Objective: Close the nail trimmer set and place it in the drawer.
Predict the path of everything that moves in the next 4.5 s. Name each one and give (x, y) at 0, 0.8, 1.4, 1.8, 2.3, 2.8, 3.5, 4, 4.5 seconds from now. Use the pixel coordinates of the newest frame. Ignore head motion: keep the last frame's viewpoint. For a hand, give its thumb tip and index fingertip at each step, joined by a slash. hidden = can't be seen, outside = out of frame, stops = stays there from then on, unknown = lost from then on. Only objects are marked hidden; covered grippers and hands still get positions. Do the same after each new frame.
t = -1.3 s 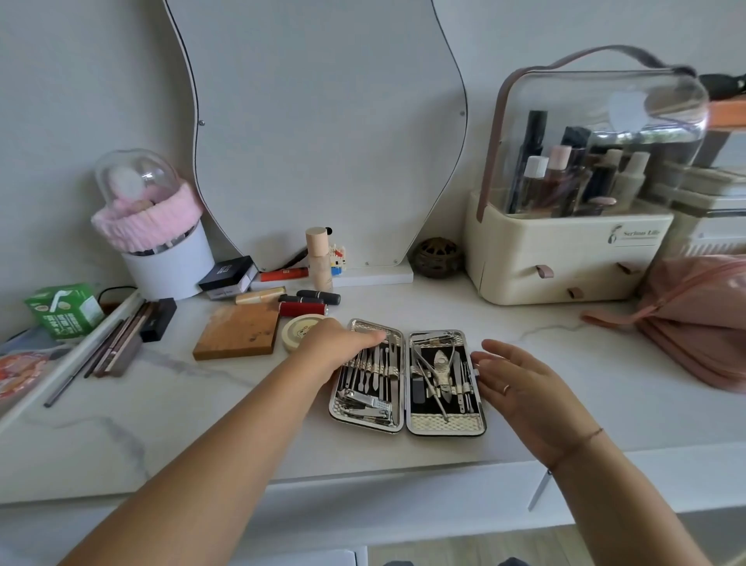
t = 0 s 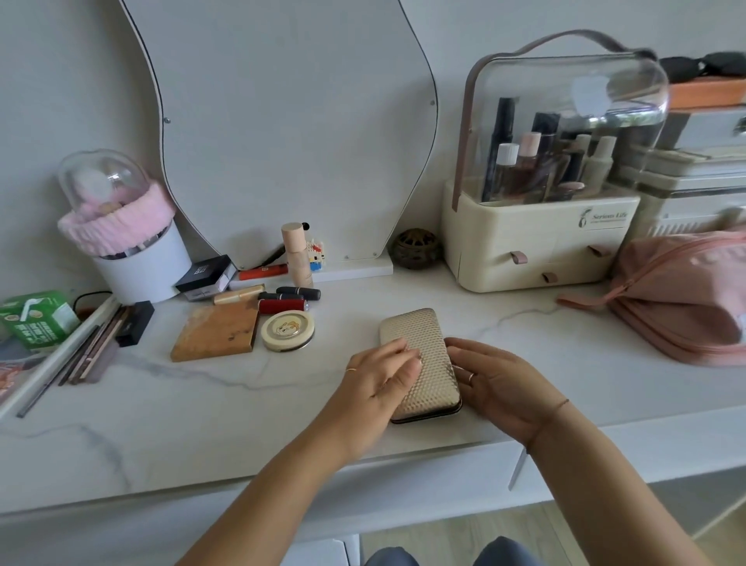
gold textured nail trimmer case: (420, 363) (423, 352) (435, 355) (442, 366) stops
white vanity drawer: (659, 449) (659, 449) (659, 449) (659, 449) outside (737, 439) outside outside outside
left hand: (413, 362)/(423, 344) (406, 347)/(392, 322) (421, 347)/(409, 322) (445, 363)/(430, 338) (614, 510)/(608, 457) (636, 503)/(622, 446) outside outside (420, 345)/(411, 354)
right hand: (442, 349)/(425, 342) (440, 348)/(440, 333) (455, 351)/(457, 344) (511, 364)/(508, 349) (667, 467)/(649, 465) (709, 484)/(652, 468) outside outside (483, 345)/(484, 368)

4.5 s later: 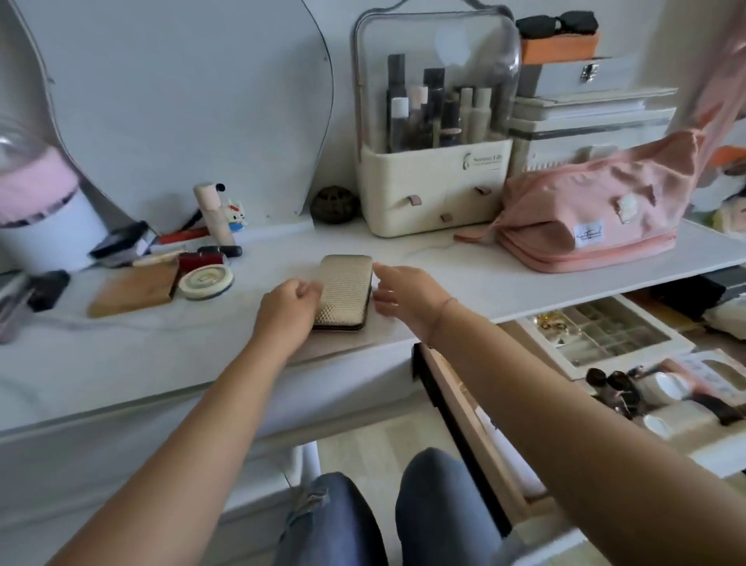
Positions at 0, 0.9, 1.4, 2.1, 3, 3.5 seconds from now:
gold textured nail trimmer case: (343, 291) (658, 319) (624, 324) (631, 325) (605, 312) hidden
white vanity drawer: (688, 473) (688, 473) (688, 473) (688, 473) (645, 388) (575, 327)
left hand: (318, 273)/(317, 286) (648, 332)/(624, 297) (613, 342)/(600, 320) (622, 351)/(601, 332) (573, 415)/(532, 307) (459, 354)/(468, 309)
right hand: (368, 265)/(369, 283) (704, 312)/(704, 327) (655, 324)/(648, 329) (686, 311)/(700, 293) (596, 397)/(652, 330) (530, 322)/(560, 283)

